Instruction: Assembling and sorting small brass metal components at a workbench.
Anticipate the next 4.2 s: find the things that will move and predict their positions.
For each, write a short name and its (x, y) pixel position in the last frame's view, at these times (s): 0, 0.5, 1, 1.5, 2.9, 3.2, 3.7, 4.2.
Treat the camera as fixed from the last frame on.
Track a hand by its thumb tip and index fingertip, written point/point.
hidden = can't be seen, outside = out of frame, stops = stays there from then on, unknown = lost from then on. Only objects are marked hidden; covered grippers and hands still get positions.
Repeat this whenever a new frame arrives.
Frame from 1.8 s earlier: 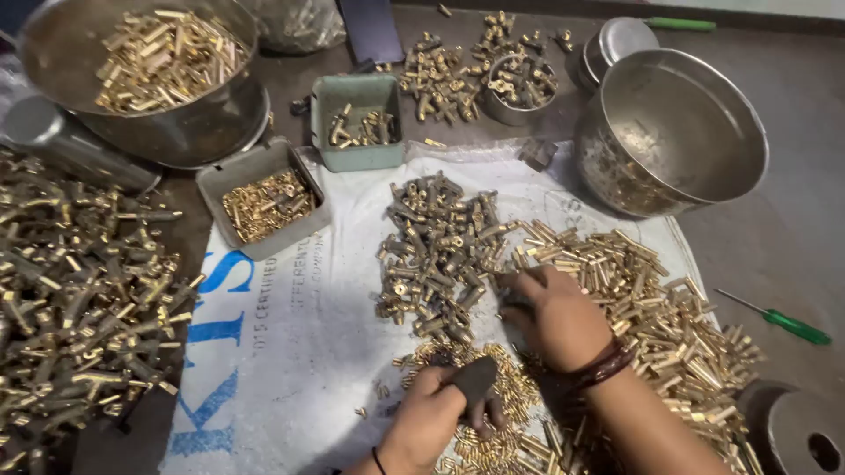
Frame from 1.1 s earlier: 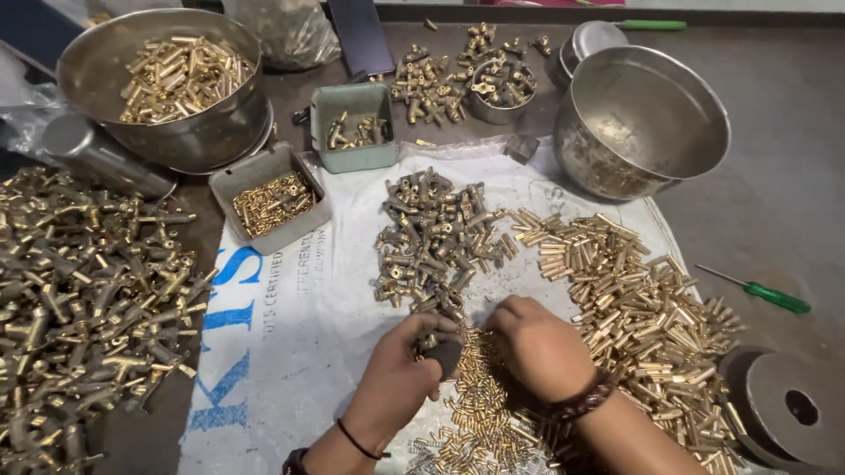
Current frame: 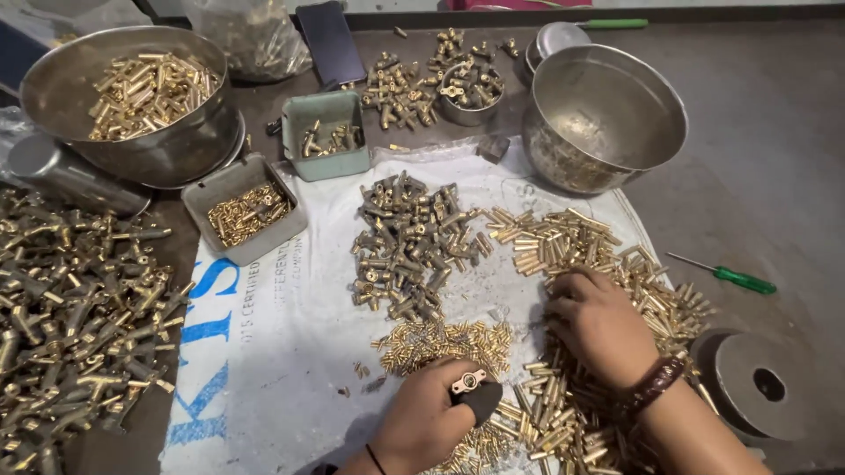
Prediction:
bunch of brass valve bodies: (467, 383) (478, 367) (488, 387) (498, 397) (499, 439) (463, 406) (459, 406) (496, 456)
left hand: (480, 399)/(478, 375) (481, 396)/(500, 378) (488, 416)/(503, 386) (503, 421)/(509, 400) (515, 404)/(519, 433) (469, 350)/(488, 392) (460, 352)/(479, 379) (514, 431)/(517, 459)
right hand: (552, 327)/(545, 304) (516, 362)/(508, 342) (533, 372)/(523, 350) (537, 373)/(526, 355) (531, 410)/(531, 350) (517, 331)/(516, 321) (486, 389)/(487, 373) (466, 338)/(471, 318)

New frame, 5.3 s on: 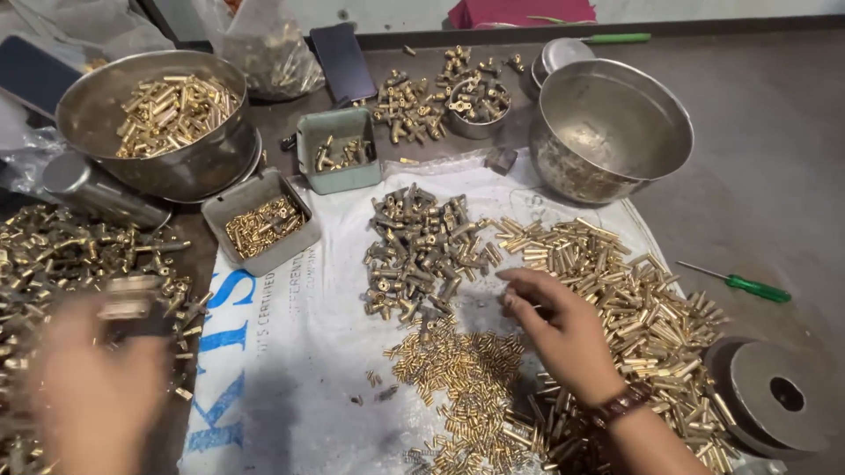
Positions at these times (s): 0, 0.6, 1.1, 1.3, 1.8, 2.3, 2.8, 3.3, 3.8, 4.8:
bunch of brass valve bodies: (128, 303) (499, 381) (503, 370) (497, 369) (495, 372) (496, 374) (507, 379) (513, 401) (461, 367) (483, 386)
small brass tube: hidden hidden hidden hidden hidden hidden (543, 366) (526, 391) hidden hidden
left hand: (154, 317)/(125, 306) (506, 412)/(529, 388) (526, 387)/(533, 377) (514, 384)/(523, 373) (510, 387)/(517, 376) (517, 388)/(518, 383) (511, 404)/(512, 376) (533, 428)/(536, 421) (466, 331)/(480, 362) (476, 345)/(494, 366)
right hand: (512, 308)/(504, 285) (539, 350)/(532, 339) (555, 266)/(548, 261) (554, 287)/(545, 272) (556, 269)/(548, 269) (553, 260)/(556, 252) (542, 383)/(542, 367) (535, 384)/(527, 382) (507, 338)/(504, 330) (497, 318)/(499, 311)

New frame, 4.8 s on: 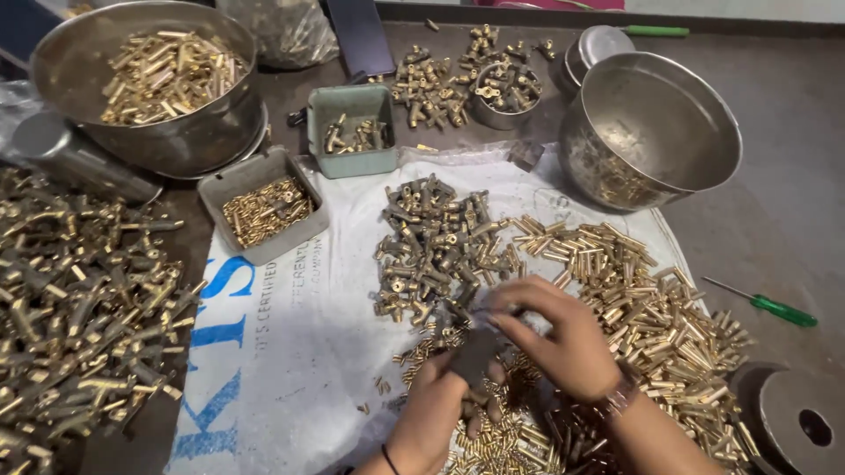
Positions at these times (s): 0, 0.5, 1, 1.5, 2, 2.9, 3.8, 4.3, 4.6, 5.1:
bunch of brass valve bodies: (481, 396) (468, 389) (468, 357) (481, 375) (506, 407) (491, 373) (506, 417) (490, 399) (476, 399) (483, 401)
left hand: (475, 351)/(492, 373) (475, 363)/(489, 352) (468, 387)/(491, 360) (472, 416)/(480, 368) (512, 427)/(518, 414) (513, 391)/(518, 377) (512, 384)/(525, 402) (487, 355)/(510, 393) (468, 340)/(492, 384) (486, 352)/(502, 378)
right hand: (498, 323)/(501, 316) (538, 344)/(536, 329) (524, 401)/(522, 383) (540, 378)/(545, 357) (523, 415)/(534, 402) (554, 335)/(545, 303) (485, 296)/(478, 282) (511, 333)/(506, 319) (504, 395)/(503, 376) (522, 375)/(524, 348)

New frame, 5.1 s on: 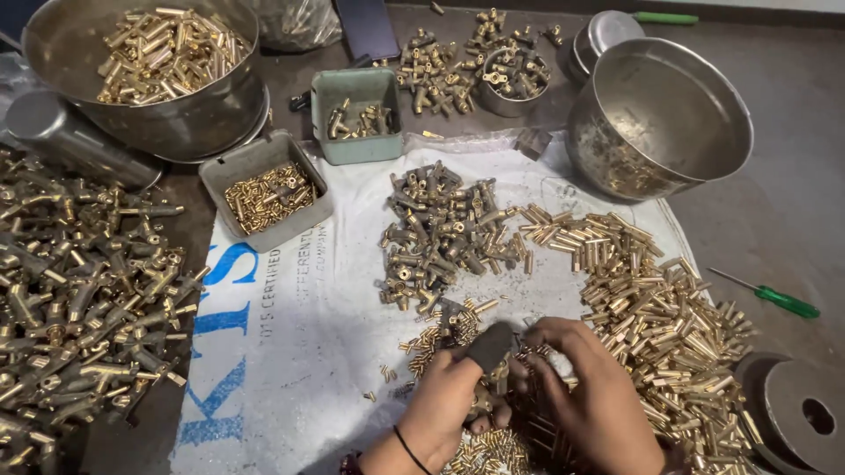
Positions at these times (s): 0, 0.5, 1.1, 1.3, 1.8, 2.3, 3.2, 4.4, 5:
bunch of brass valve bodies: (490, 392) (509, 444) (492, 395) (488, 392) (480, 387) (482, 389) (503, 379) (522, 392) (503, 368)
left hand: (494, 342)/(510, 369) (524, 360)/(581, 384) (493, 341)/(511, 385) (489, 335)/(510, 376) (464, 327)/(498, 373) (475, 341)/(492, 371) (507, 366)/(522, 367) (537, 421)/(538, 401) (523, 389)/(525, 373)
right hand: (531, 366)/(533, 339) (533, 398)/(516, 400) (592, 311)/(587, 299) (539, 333)/(534, 317) (538, 334)/(542, 320) (512, 394)/(508, 370) (500, 266)/(503, 247) (548, 359)/(543, 330) (546, 380)/(542, 359)

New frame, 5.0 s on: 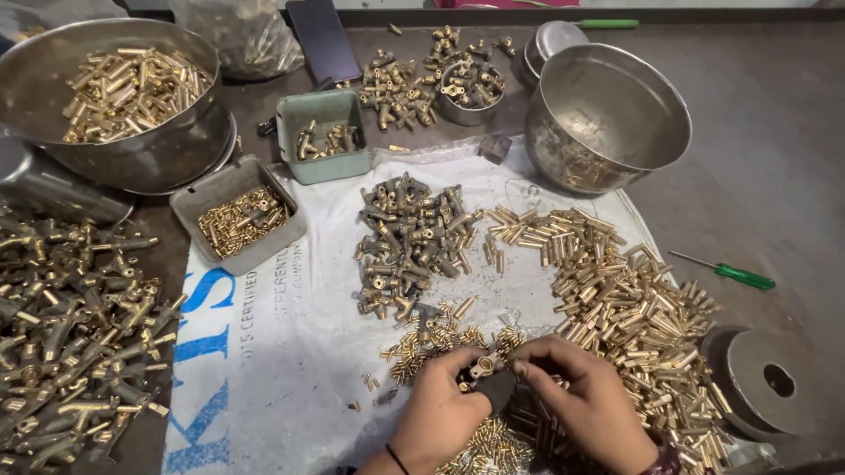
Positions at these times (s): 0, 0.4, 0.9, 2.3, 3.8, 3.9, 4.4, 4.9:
bunch of brass valve bodies: (483, 368) (484, 384) (518, 421) (507, 417) (474, 391) (483, 379) (476, 362) (527, 447)
left hand: (503, 386)/(504, 370) (494, 396)/(499, 360) (521, 438)/(540, 425) (519, 391)/(521, 412) (467, 351)/(487, 357) (471, 348)/(490, 345) (478, 347)/(483, 321) (531, 451)/(547, 433)
right hand: (524, 376)/(520, 356) (515, 372)/(516, 355) (474, 319)/(463, 301) (528, 402)/(516, 385) (491, 368)/(498, 354) (491, 337)/(491, 326) (492, 303)/(491, 291) (453, 323)/(453, 312)

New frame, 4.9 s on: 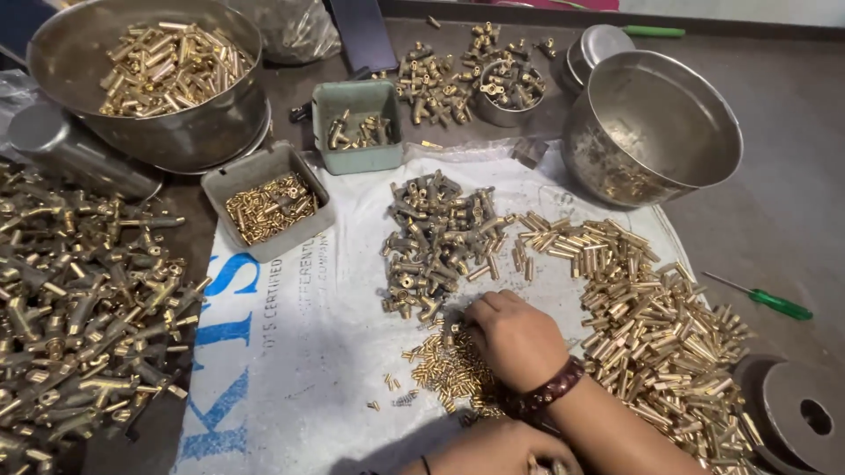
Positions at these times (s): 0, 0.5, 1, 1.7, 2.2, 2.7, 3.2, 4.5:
bunch of brass valve bodies: (544, 466) (505, 381) (491, 352) (504, 375) (510, 385) (516, 396) (534, 429) (496, 413)
small brass tube: hidden hidden hidden hidden (530, 365) (525, 385) hidden hidden
left hand: (549, 470)/(565, 453) (521, 394)/(526, 369) (506, 371)/(514, 347) (524, 394)/(533, 376) (519, 401)/(521, 372) (531, 417)/(533, 405) (541, 404)/(553, 420) (499, 365)/(523, 388)
right hand: (473, 330)/(473, 318) (538, 382)/(535, 369) (537, 314)/(510, 284) (541, 285)/(539, 273) (552, 366)/(543, 345) (541, 388)/(533, 366) (541, 318)/(532, 298) (533, 415)/(546, 402)

